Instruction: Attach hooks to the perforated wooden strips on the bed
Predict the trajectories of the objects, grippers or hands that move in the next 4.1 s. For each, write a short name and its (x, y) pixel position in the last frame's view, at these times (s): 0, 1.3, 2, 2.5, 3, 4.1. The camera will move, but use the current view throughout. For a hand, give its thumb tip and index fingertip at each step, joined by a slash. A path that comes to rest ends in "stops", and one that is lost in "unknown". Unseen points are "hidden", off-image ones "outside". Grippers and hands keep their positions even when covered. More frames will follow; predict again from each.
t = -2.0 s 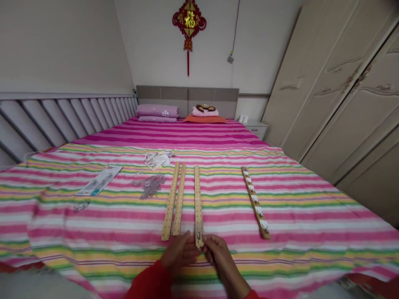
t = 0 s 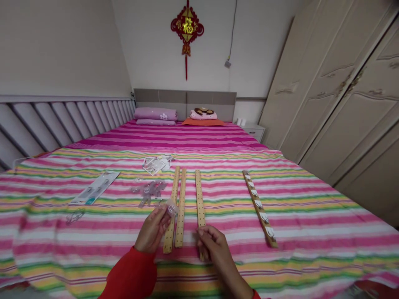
clear adhesive hook: (171, 209) (202, 232) (204, 228) (204, 218) (203, 220) (203, 222)
left hand: (167, 207)/(165, 207) (192, 243)/(200, 238) (200, 230)/(195, 227) (203, 212)/(200, 210) (203, 210)/(198, 211) (201, 214)/(197, 214)
right hand: (200, 228)/(198, 234) (208, 221)/(208, 232) (212, 224)/(210, 234) (211, 222)/(212, 227) stops

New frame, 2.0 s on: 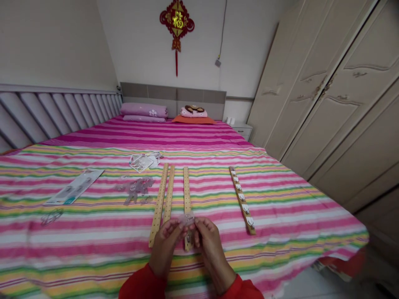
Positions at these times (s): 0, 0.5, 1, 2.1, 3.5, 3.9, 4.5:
clear adhesive hook: (188, 221) (189, 212) (188, 214) (189, 216) stops
left hand: (184, 223)/(180, 221) (188, 206)/(186, 204) (189, 205)/(184, 206) (187, 209)/(184, 209) unknown
right hand: (196, 217)/(194, 226) (195, 215)/(196, 220) (193, 216)/(195, 221) (194, 217)/(195, 222) (191, 220)/(197, 217) (192, 213)/(199, 220) (194, 211)/(199, 221)

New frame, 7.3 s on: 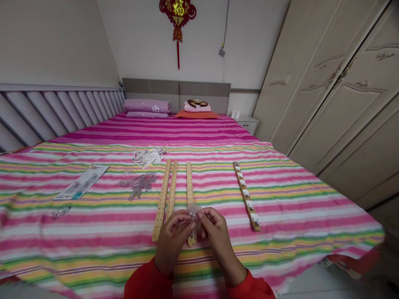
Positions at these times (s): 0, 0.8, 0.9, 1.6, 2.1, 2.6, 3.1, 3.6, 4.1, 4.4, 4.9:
clear adhesive hook: (194, 213) (191, 196) stops
left hand: (192, 222)/(189, 220) (192, 191)/(188, 193) (191, 192)/(188, 194) (189, 194)/(187, 194) (190, 196)/(189, 193) (191, 200)/(190, 193) (190, 199)/(189, 192) (164, 185)/(167, 184) (153, 178)/(151, 181) (150, 179)/(149, 182) (148, 182)/(145, 184)
right hand: (199, 212)/(200, 217) (194, 192)/(195, 193) (194, 192)/(194, 193) (194, 193)/(194, 194) (194, 193)/(194, 195) (191, 192)/(195, 195) (191, 191)/(197, 195) (196, 191)/(198, 196) stops

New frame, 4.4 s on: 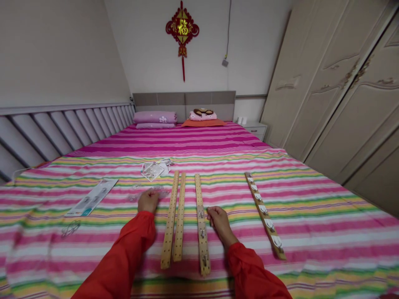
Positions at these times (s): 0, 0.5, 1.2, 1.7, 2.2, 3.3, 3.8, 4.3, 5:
clear adhesive hook: (158, 194) (156, 199) (197, 216) (200, 201) stops
left hand: (158, 193)/(157, 196) (156, 198)/(153, 200) (199, 209)/(195, 210) (200, 198)/(196, 196) (198, 195)/(196, 194) (195, 199)/(195, 196) (198, 198)/(198, 200) (195, 191)/(195, 198) (162, 193)/(163, 194)
right hand: (208, 206)/(210, 213) (208, 207)/(210, 213) (198, 210)/(199, 212) (203, 197)/(204, 199) (203, 194)/(204, 196) (203, 198)/(204, 198) unknown

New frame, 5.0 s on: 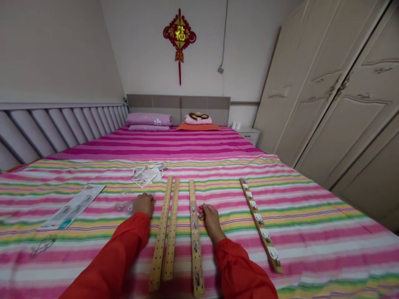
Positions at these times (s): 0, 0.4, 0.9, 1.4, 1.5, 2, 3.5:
clear adhesive hook: hidden (156, 202) (175, 219) (186, 224) (186, 224) (193, 210) (193, 195)
left hand: (153, 200)/(155, 202) (157, 200)/(158, 198) (172, 216)/(170, 211) (182, 226)/(178, 214) (182, 222)/(180, 213) (191, 209)/(189, 208) (189, 196)/(189, 196)
right hand: (203, 202)/(201, 208) (202, 204)/(201, 208) (187, 225)/(188, 226) (193, 224)/(195, 228) (194, 222)/(196, 227) (196, 206)/(196, 204) (195, 194)/(192, 190)

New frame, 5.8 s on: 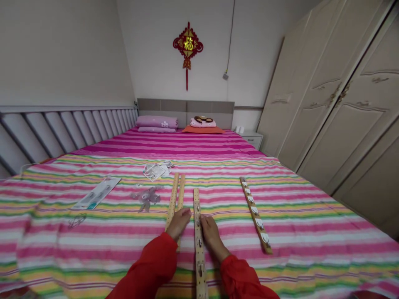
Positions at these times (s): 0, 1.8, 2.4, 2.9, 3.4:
clear adhesive hook: hidden (147, 199) (183, 212) (190, 225) (192, 226)
left hand: (192, 211)/(192, 210) (150, 199)/(148, 201) (174, 224)/(179, 217) (179, 235)/(186, 230) (180, 238)/(186, 237)
right hand: (201, 212)/(201, 227) (205, 213)/(204, 216) (194, 212)/(190, 218) (200, 217)/(198, 225) (198, 222)/(198, 230)

